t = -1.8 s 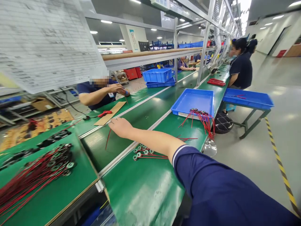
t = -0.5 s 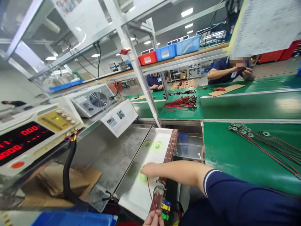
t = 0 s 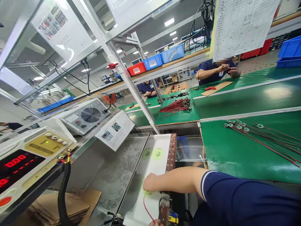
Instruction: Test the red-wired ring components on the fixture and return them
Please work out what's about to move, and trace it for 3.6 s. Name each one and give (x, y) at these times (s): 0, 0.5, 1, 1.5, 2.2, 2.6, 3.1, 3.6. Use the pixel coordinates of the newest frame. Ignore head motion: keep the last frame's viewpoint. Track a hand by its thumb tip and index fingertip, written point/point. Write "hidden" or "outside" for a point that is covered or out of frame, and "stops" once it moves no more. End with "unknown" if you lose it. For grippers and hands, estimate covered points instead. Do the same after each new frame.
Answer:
ring component with red wires: (144, 201) (143, 197) (146, 192) (148, 193) (152, 194) (153, 193) (156, 191) (156, 191)
right hand: (151, 191)/(150, 192) (163, 171)/(160, 169) (172, 163)/(170, 163) stops

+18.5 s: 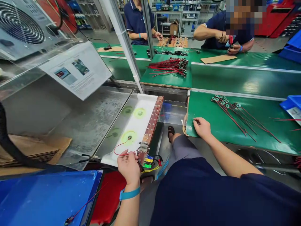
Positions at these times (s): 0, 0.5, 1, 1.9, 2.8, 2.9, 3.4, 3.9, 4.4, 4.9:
ring component with red wires: (119, 145) (120, 144) (123, 145) (131, 144) (133, 142) stops
left hand: (131, 151)/(126, 152) (126, 153)/(123, 156) (133, 150)/(127, 153) (142, 158)/(141, 158) (146, 157)/(145, 159) (146, 157)/(145, 160) (146, 157)/(146, 159) (146, 157)/(146, 160) stops
right hand: (194, 121)/(193, 120) (181, 121)/(179, 121) stops

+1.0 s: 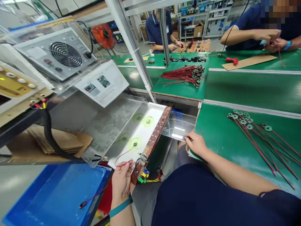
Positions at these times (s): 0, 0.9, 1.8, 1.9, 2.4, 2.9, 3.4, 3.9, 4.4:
ring component with red wires: (123, 154) (130, 154) (133, 153) (133, 153) (134, 153) (134, 153) (134, 153) (133, 154) (132, 155)
left hand: (130, 161)/(127, 162) (138, 171)/(137, 171) (141, 171)/(140, 173) (141, 171)/(141, 173) (142, 171)/(141, 173) (142, 171)/(141, 174) (142, 170)/(141, 174) (139, 171)/(141, 174) (139, 172)/(140, 175)

